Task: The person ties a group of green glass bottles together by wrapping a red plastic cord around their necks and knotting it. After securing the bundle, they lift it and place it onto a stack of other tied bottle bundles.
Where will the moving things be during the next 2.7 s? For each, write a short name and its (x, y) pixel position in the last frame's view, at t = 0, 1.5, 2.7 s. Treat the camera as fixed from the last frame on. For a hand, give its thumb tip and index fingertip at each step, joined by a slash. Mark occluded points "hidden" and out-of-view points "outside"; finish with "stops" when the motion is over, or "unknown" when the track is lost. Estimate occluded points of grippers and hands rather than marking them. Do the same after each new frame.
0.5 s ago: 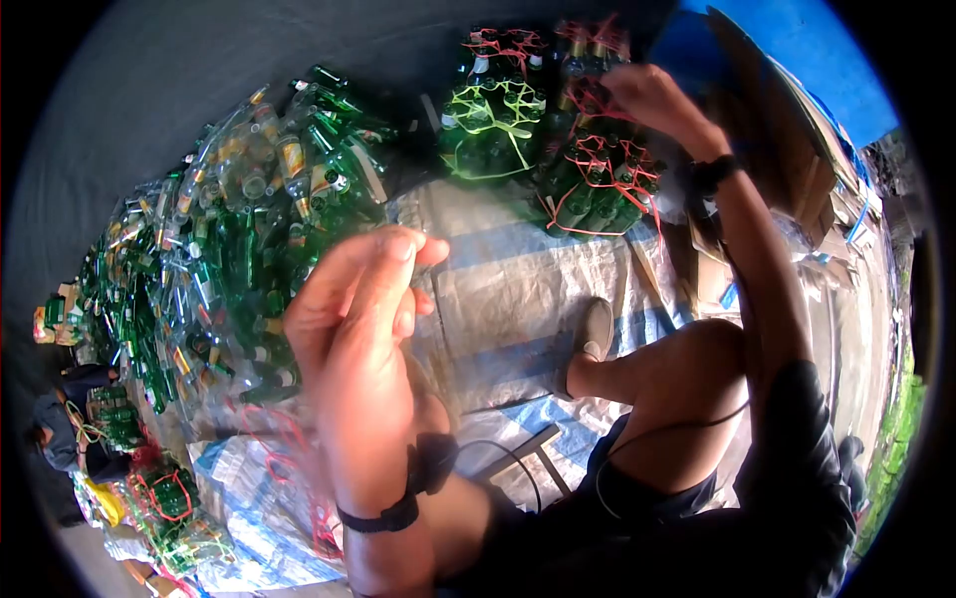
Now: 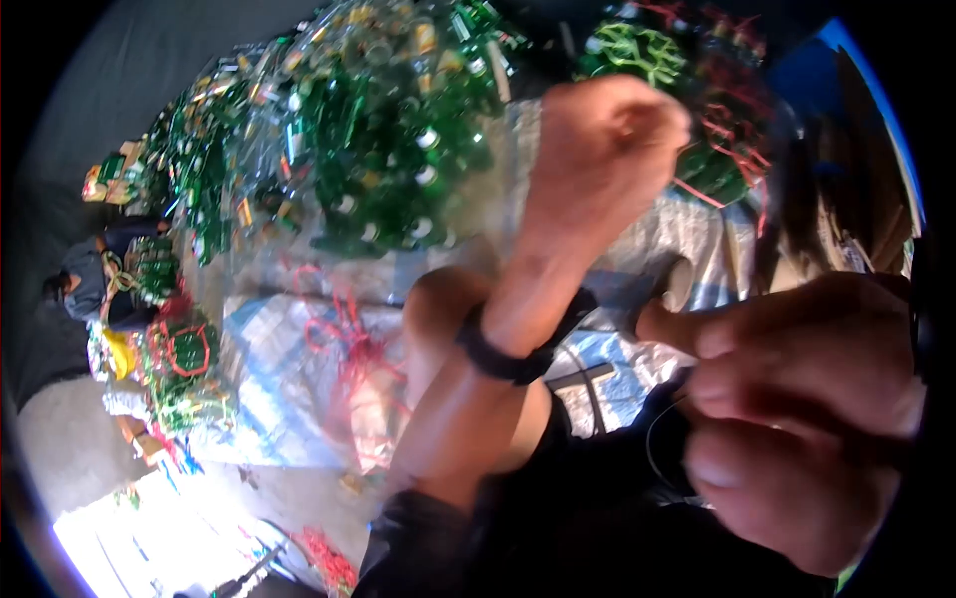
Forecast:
left hand: (671, 114)/(676, 121) (653, 95)/(653, 89) (777, 327)/(792, 321)
right hand: (697, 428)/(700, 417) (705, 108)/(682, 77) (610, 218)/(599, 206)

